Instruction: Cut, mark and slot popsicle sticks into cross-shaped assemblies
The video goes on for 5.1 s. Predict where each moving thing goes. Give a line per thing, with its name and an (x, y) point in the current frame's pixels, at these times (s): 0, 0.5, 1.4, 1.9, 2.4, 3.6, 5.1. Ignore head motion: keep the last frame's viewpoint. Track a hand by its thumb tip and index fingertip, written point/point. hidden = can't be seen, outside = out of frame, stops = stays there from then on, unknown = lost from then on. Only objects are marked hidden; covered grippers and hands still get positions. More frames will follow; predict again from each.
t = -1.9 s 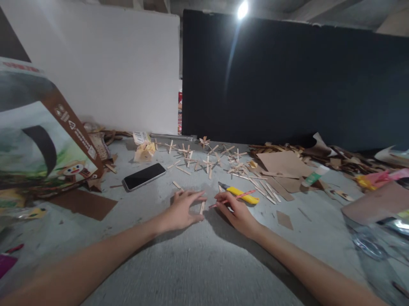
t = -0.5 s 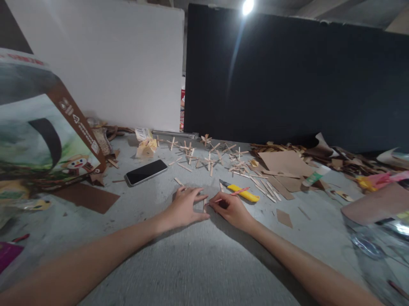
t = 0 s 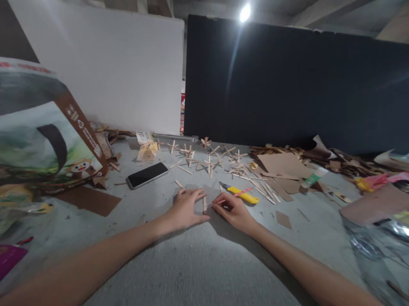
pink pencil: (233, 197) (221, 212) (223, 209) (209, 215) stops
yellow utility knife: (240, 194) (240, 194) (240, 194) (235, 190) (234, 189) (231, 189) (221, 206)
left hand: (209, 219)/(207, 193) (207, 218)/(207, 194) (210, 222)/(207, 198) (210, 219)/(204, 198) (211, 218)/(202, 197) (205, 220)/(200, 200) (210, 219)/(211, 202)
right hand: (212, 204)/(213, 208) (211, 214)/(222, 218) (217, 205)/(209, 199) (232, 190)/(229, 185) (232, 190)/(233, 189) (231, 191)/(226, 191) (219, 207)/(228, 210)

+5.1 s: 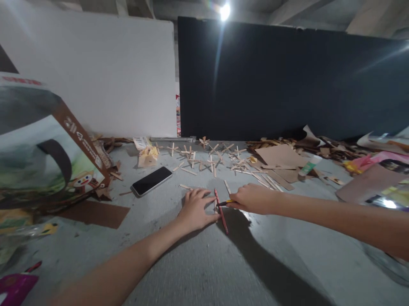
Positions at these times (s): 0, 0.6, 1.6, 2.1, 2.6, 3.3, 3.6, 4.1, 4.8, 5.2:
yellow utility knife: (231, 203) (232, 203) (229, 202) (230, 184) (225, 194) (228, 207) (226, 204) (225, 206) (236, 197) (237, 193)
wooden popsicle stick: (215, 208) (216, 208) (215, 205) (209, 185) (207, 188) (207, 192) (208, 190) (207, 190) (208, 189) (213, 203)
left hand: (222, 217)/(220, 200) (222, 217)/(219, 200) (214, 212)/(217, 195) (198, 188)/(201, 185) (214, 196)/(214, 191) (213, 194)/(210, 194) (214, 197)/(212, 193) (213, 197)/(210, 190) (209, 192)/(208, 199) (209, 204)/(209, 205)
right hand: (229, 205)/(237, 206) (230, 205)/(237, 206) (224, 205)/(229, 203) (224, 186)/(235, 191) (222, 197)/(229, 197) (218, 193)/(222, 208) (220, 205)/(223, 213) (220, 208)/(220, 215) (229, 197)/(227, 197) (231, 193)/(230, 194)

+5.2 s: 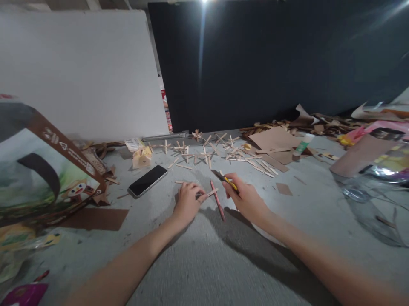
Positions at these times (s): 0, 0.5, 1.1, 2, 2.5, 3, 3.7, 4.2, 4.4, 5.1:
yellow utility knife: (229, 183) (223, 193) (222, 193) (221, 193) (226, 186) (230, 190) (228, 195) (226, 195) (227, 195) (222, 183)
wooden popsicle stick: (210, 195) (210, 198) (210, 198) (210, 198) (213, 201) (218, 201) stops
left hand: (206, 196)/(206, 197) (202, 195)/(204, 198) (203, 196)/(205, 197) (204, 195)/(205, 197) (206, 201)/(208, 202) (213, 202)/(213, 204) stops
right hand: (224, 183)/(223, 184) (219, 194)/(229, 195) (218, 195)/(227, 196) (218, 195)/(225, 196) (224, 189)/(232, 188) (228, 191)/(231, 188) (226, 195)/(232, 197) (226, 194)/(233, 200) (226, 195)/(234, 202) (228, 180)/(225, 184)

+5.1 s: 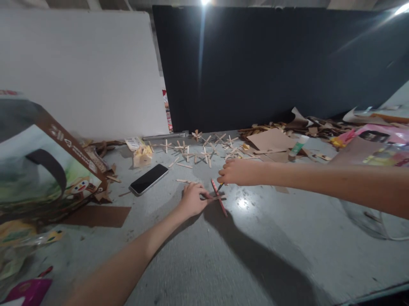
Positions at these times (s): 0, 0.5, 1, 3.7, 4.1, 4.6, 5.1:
pink pencil: (219, 197) (219, 197) (219, 197) (219, 197) (222, 199) (219, 182) (219, 182)
yellow utility knife: (222, 181) (219, 174) (217, 174) (256, 188) (225, 197) (227, 190) (228, 191)
wooden popsicle stick: (217, 198) (218, 200) (218, 199) (201, 190) (203, 191) (217, 198) (216, 197)
left hand: (213, 200)/(212, 202) (216, 199)/(212, 202) (216, 199)/(212, 202) (201, 190)/(201, 191) (201, 192)/(202, 193) (209, 197)/(209, 198) (208, 196)/(209, 190)
right hand: (228, 178)/(225, 182) (219, 183)/(220, 186) (217, 182)/(219, 186) (250, 216)/(242, 210) (222, 203)/(225, 200) (229, 192)/(226, 192) (229, 192)/(233, 191)

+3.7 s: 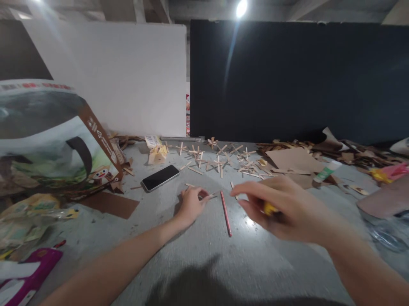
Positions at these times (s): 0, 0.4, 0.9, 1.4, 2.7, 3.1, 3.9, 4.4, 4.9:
pink pencil: (226, 213) (229, 212) (265, 209) stops
yellow utility knife: (270, 208) (233, 210) (237, 203) (237, 204) (235, 206) (232, 204) (237, 192) (233, 195) (233, 198)
wooden popsicle stick: (209, 197) (211, 199) (224, 209) (223, 208) (224, 208) (222, 207) (198, 181) (214, 177) (214, 180)
left hand: (209, 197)/(209, 198) (209, 199)/(210, 201) (216, 206)/(216, 208) (215, 204)/(217, 199) (215, 204)/(217, 199) (214, 203)/(216, 198) (199, 182)/(197, 174) (220, 187)/(219, 176) (222, 191)/(218, 178)
right hand: (259, 237)/(250, 228) (229, 215)/(233, 213) (238, 206)/(235, 205) (238, 206)/(242, 206) (236, 207)/(244, 209) (232, 205)/(236, 205) (232, 195)/(236, 201) (232, 200)/(225, 194) (233, 202)/(223, 194)

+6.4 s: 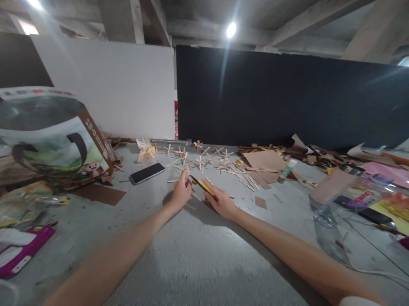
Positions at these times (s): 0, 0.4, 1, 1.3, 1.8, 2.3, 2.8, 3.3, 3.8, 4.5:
left hand: (193, 180)/(192, 170) (193, 181)/(194, 172) (193, 181)/(192, 173) (193, 182)/(187, 167) (192, 182)/(182, 164) (194, 183)/(185, 165) (194, 183)/(188, 168) (195, 183)/(190, 168) (196, 181)/(193, 175) (197, 182)/(193, 172)

